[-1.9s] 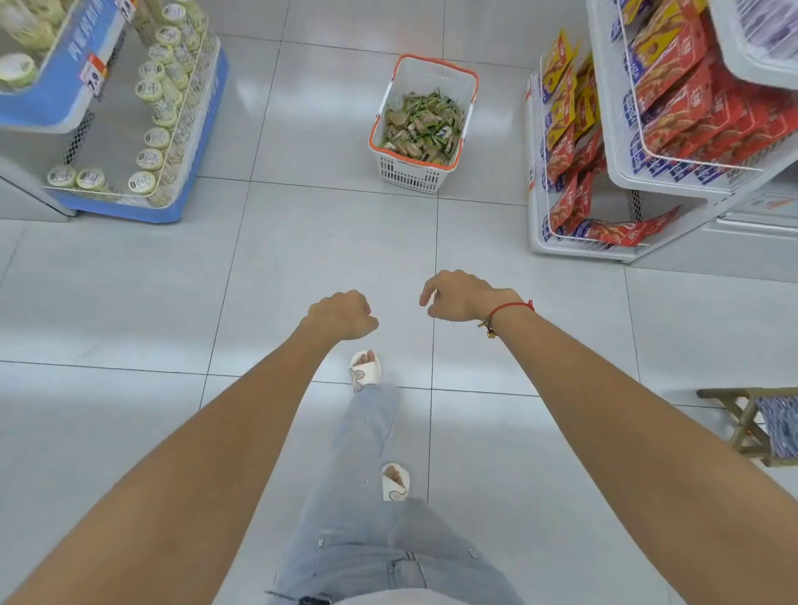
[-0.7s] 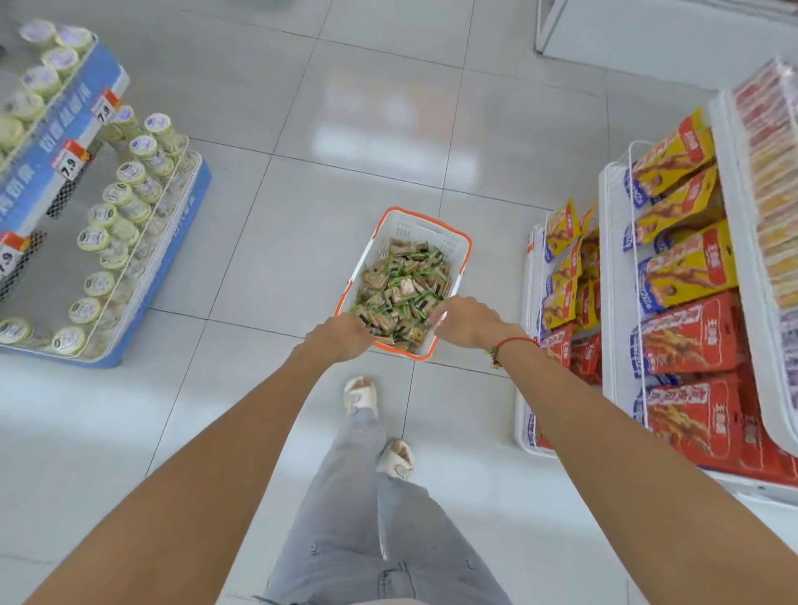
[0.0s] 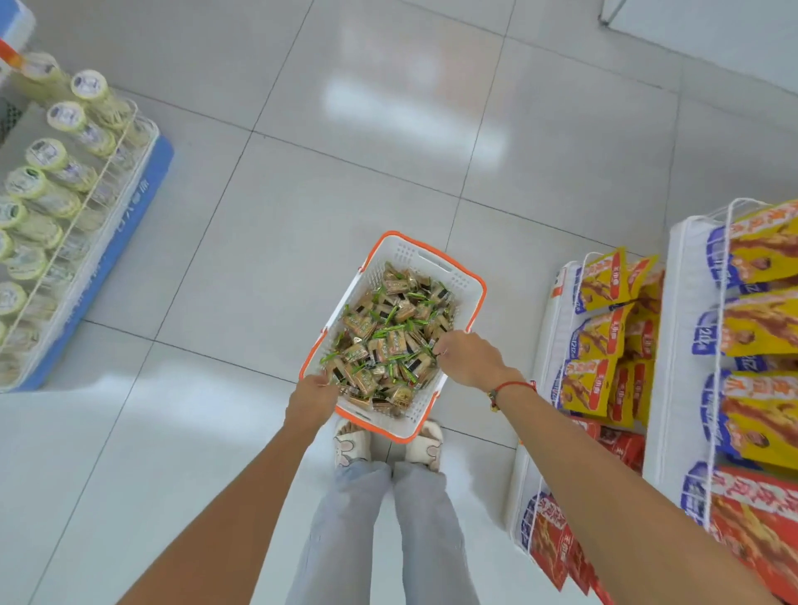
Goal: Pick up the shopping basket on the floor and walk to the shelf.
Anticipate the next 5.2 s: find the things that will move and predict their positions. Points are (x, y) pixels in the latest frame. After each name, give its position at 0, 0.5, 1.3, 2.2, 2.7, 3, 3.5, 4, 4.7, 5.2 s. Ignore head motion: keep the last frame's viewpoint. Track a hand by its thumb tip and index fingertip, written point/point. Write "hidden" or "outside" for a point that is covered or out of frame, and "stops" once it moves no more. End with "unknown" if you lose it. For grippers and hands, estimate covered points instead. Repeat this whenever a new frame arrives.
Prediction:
white shopping basket with orange handles: (393, 337) (394, 340) (401, 343) (401, 349) (404, 364) (415, 394) (429, 430) (393, 524) outside outside
left hand: (333, 388)/(333, 383) (341, 400)/(333, 410) (317, 353)/(308, 334) (417, 367)/(418, 359) (421, 415)/(422, 398) (437, 440)/(439, 426) (428, 513)/(434, 494) outside outside outside
right hand: (447, 356)/(436, 354) (435, 324)/(434, 303) (433, 394)/(439, 394) (412, 335)/(412, 343) (398, 346)/(400, 362) (423, 363)/(422, 372) (452, 410)/(447, 419) (432, 551)/(427, 557) outside outside

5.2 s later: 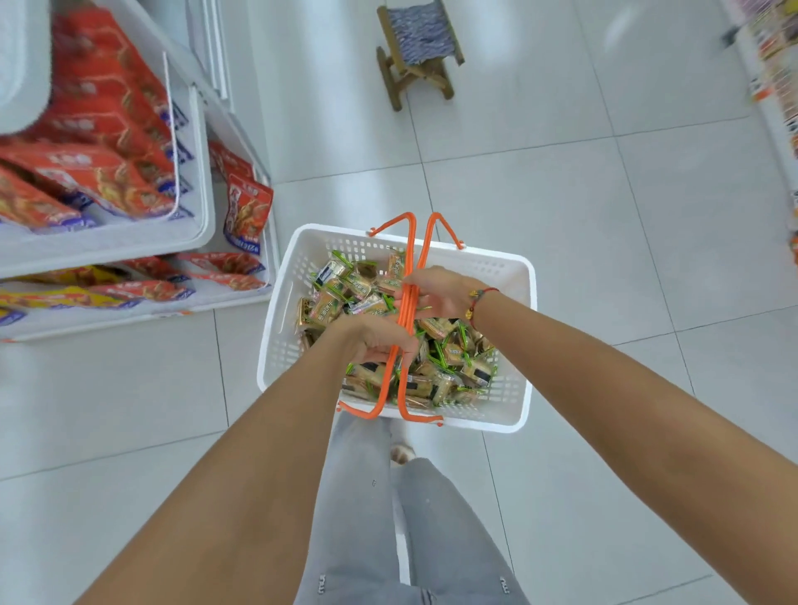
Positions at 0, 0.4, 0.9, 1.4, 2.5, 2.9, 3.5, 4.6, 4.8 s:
white shopping basket with orange handles: (397, 327) (389, 185) (376, 36) outside outside outside outside (300, 21) (304, 27)
left hand: (408, 366)/(418, 347) (404, 187)/(408, 180) outside outside outside outside outside (246, 15)/(244, 20) (245, 33)/(244, 49)
right hand: (402, 282)/(401, 286) (394, 119)/(392, 123) outside outside outside outside outside outside (265, 3)/outside

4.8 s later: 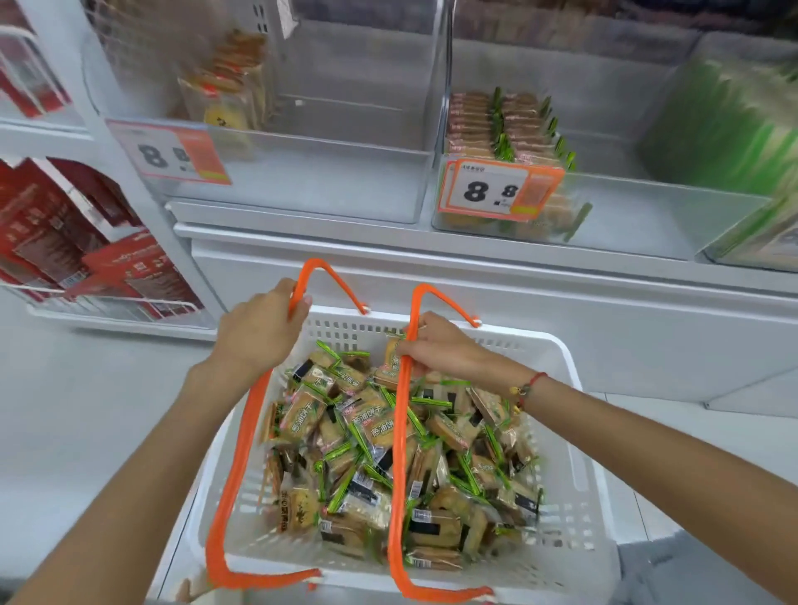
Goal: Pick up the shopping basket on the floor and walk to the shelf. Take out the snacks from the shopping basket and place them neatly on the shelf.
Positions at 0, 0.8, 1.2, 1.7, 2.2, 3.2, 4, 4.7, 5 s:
white shopping basket with orange handles: (401, 455) (415, 585) (411, 425) (434, 452) stops
green-edged biscuit packet: hidden hidden hidden hidden hidden (506, 239) (565, 85) (472, 73) (468, 77)
left hand: (306, 290)/(295, 291) (244, 391)/(234, 377) (260, 353)/(248, 357) (310, 354)/(297, 335) (394, 405)/(384, 385) (496, 267)/(498, 261) (457, 38)/(436, 1) (455, 58)/(458, 26) (456, 59)/(456, 27)
right hand: (393, 352)/(405, 353) (577, 387)/(589, 382) (575, 396)/(581, 350) (525, 360)/(517, 338) (441, 383)/(436, 387) (521, 251)/(508, 237) (567, 95)/(585, 67) (477, 64)/(470, 54) (475, 65)/(464, 49)

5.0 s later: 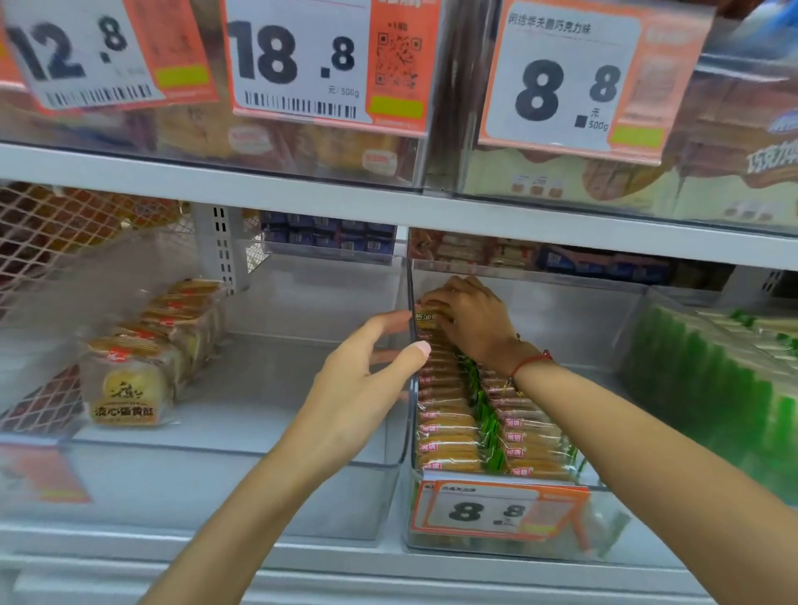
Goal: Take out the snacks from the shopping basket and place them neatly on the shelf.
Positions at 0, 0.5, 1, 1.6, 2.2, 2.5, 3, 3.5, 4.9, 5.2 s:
green-edged biscuit packet: hidden hidden hidden hidden outside outside (549, 437) (446, 316) (435, 325) (436, 323)
left hand: (420, 337)/(417, 302) (426, 335)/(398, 309) outside outside outside outside (387, 364)/(389, 338) (439, 349)/(420, 308) (440, 355)/(415, 309) (462, 372)/(414, 311)
right hand: (437, 309)/(424, 294) (476, 367)/(458, 337) outside outside outside outside (538, 416)/(524, 384) (444, 318)/(442, 302) (443, 338)/(423, 296) (458, 369)/(446, 330)

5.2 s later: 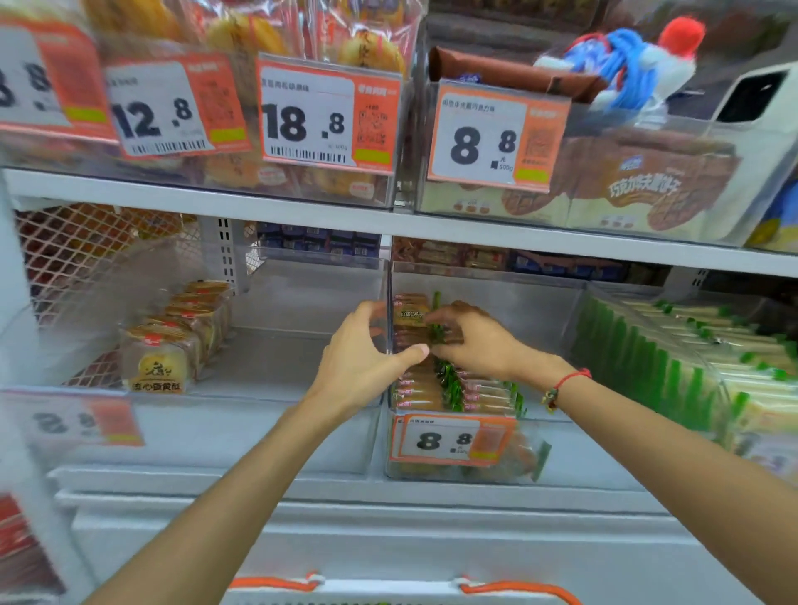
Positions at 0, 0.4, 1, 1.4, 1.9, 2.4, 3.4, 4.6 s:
green-edged biscuit packet: hidden hidden hidden hidden (409, 603) (463, 425) (415, 316) (418, 320)
left hand: (426, 343)/(391, 299) (382, 473)/(386, 451) outside outside outside (362, 361)/(367, 347) (394, 350)/(396, 311) (393, 351)/(386, 321)
right hand: (428, 347)/(419, 317) (457, 496)/(452, 481) outside outside (421, 603)/(415, 580) (465, 424)/(456, 405) (420, 319)/(409, 303) (452, 360)/(441, 339)

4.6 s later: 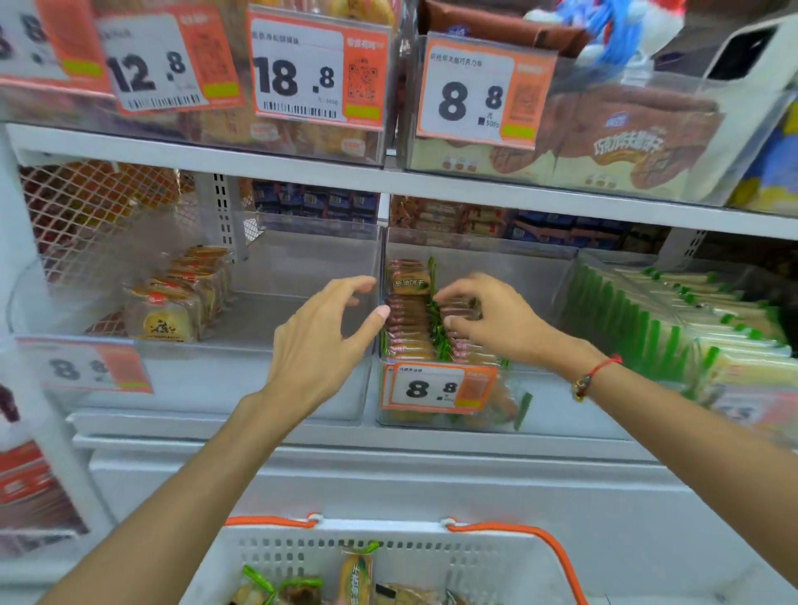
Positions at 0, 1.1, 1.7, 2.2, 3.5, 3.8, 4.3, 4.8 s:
green-edged biscuit packet: hidden hidden (427, 598) (444, 439) (408, 289) stops
left hand: (384, 305)/(378, 278) outside (400, 577)/(404, 572) (410, 439)/(406, 427) (385, 299)/(385, 281) (387, 297)/(384, 278) (384, 320)/(368, 291) outside
right hand: (443, 318)/(432, 299) outside (425, 588)/(409, 560) (440, 458)/(443, 410) (409, 287)/(401, 273) (411, 303)/(402, 266) (462, 368)/(450, 362) outside

